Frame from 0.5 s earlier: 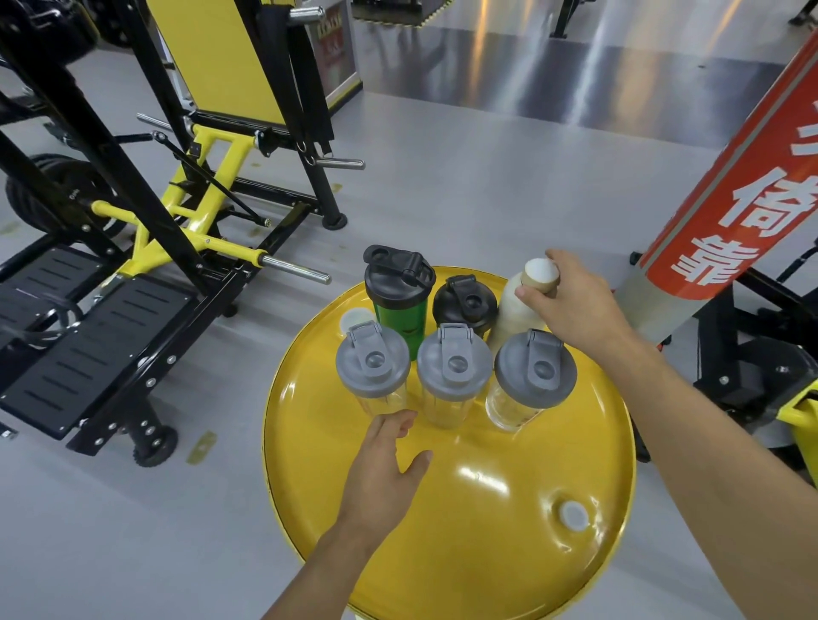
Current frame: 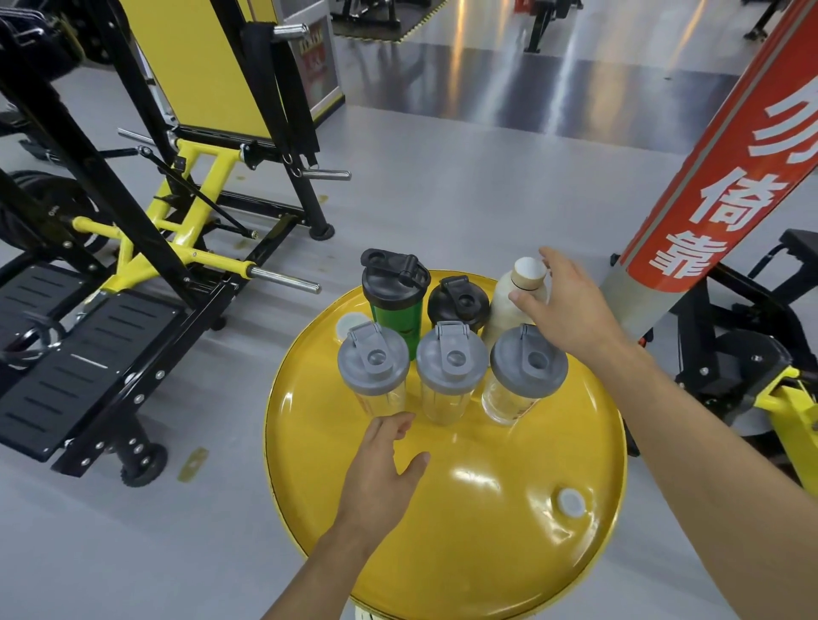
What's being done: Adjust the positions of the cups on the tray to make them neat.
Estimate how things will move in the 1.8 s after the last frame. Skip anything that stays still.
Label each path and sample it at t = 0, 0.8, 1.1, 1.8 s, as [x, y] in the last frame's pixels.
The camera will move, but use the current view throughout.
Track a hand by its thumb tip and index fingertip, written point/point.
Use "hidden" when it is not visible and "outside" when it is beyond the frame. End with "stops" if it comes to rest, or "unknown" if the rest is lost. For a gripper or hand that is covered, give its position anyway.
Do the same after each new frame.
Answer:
left hand: [425, 451]/[414, 415] [403, 458]/[394, 425] [382, 454]/[365, 419] [417, 378]/[351, 330]
right hand: [513, 293]/[544, 251] [510, 344]/[524, 309] [499, 380]/[507, 347] [494, 417]/[503, 387]

